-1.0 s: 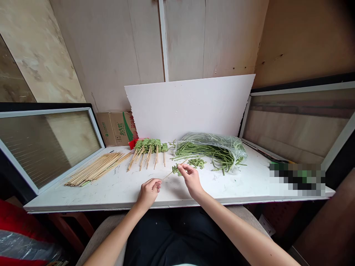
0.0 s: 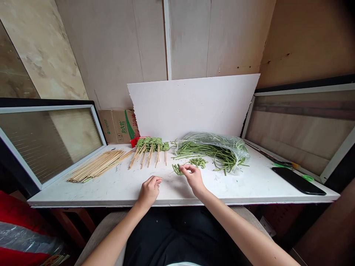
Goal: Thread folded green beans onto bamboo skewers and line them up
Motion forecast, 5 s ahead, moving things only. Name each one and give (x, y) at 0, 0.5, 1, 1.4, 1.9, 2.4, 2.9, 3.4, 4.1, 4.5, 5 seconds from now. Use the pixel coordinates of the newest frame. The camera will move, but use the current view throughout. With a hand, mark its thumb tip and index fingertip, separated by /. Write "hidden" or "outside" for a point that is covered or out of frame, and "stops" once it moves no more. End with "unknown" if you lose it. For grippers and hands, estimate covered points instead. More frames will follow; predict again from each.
short green bean piece: hidden hidden (185, 171) (186, 169) (190, 162) stops
right hand: (180, 166)/(181, 170) (187, 163)/(184, 164) (187, 173)/(184, 174) (187, 168)/(184, 170) (192, 163)/(191, 164) (192, 161)/(190, 165) (192, 161)/(191, 165) (190, 163)/(189, 165) (190, 164)/(189, 166) (191, 161)/(190, 164) (190, 161)/(189, 162)

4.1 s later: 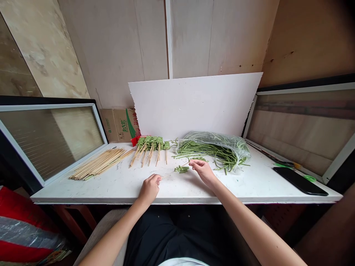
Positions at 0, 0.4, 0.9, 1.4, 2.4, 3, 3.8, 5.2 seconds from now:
short green bean piece: (189, 161) (191, 160) (190, 160) (182, 165) (182, 166) hidden hidden hidden
short green bean piece: hidden hidden hidden hidden hidden (184, 170) (188, 161) (188, 161)
left hand: (153, 183)/(161, 181) (158, 178)/(163, 178) (160, 178)/(164, 180) (153, 184)/(162, 181) (154, 181)/(161, 180) stops
right hand: (190, 163)/(189, 165) (191, 160)/(190, 163) (190, 160)/(189, 161) (184, 166)/(184, 168) (183, 165)/(182, 167) (185, 171)/(182, 173) (188, 163)/(188, 162) (189, 162)/(188, 163)

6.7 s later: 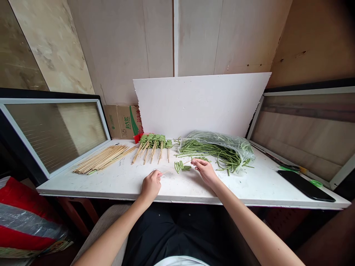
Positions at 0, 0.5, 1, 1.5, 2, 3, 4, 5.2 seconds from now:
short green bean piece: (192, 160) (191, 160) (191, 159) (190, 160) (190, 161) (184, 165) stops
right hand: (193, 161)/(192, 162) (192, 161)/(190, 163) (192, 159)/(191, 162) (191, 161)/(189, 163) (190, 161)/(189, 164) (184, 166)/(183, 167) (183, 168)/(184, 168) (184, 168)/(184, 164)

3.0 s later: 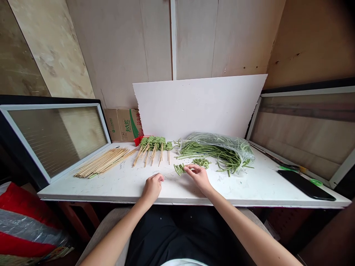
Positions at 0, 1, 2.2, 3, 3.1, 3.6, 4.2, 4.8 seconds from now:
short green bean piece: hidden hidden hidden hidden (189, 171) (194, 166) (194, 161) (192, 161)
right hand: (184, 168)/(184, 169) (184, 169)/(185, 170) (185, 170)/(184, 165) (192, 169)/(187, 167) (192, 169)/(187, 167) (194, 165)/(192, 166) (194, 162)/(193, 161) (193, 162)/(192, 164)

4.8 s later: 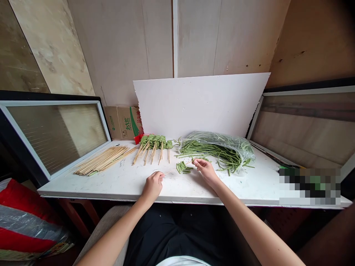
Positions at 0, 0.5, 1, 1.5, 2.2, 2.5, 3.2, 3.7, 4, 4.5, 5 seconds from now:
short green bean piece: (192, 160) (193, 160) (192, 161) (192, 162) (184, 166) (184, 166) (181, 161) hidden hidden hidden hidden
short green bean piece: hidden hidden hidden hidden hidden hidden (186, 173) (189, 172) (201, 158) (193, 161) (193, 165)
right hand: (194, 161)/(192, 164) (194, 161)/(192, 163) (193, 162)/(192, 165) (193, 161)/(192, 164) (185, 166)/(185, 169) (186, 165)/(185, 169) (187, 173)/(187, 174) (189, 175)/(190, 176) (199, 158)/(202, 161) (194, 161)/(192, 161) (191, 166)/(191, 166)

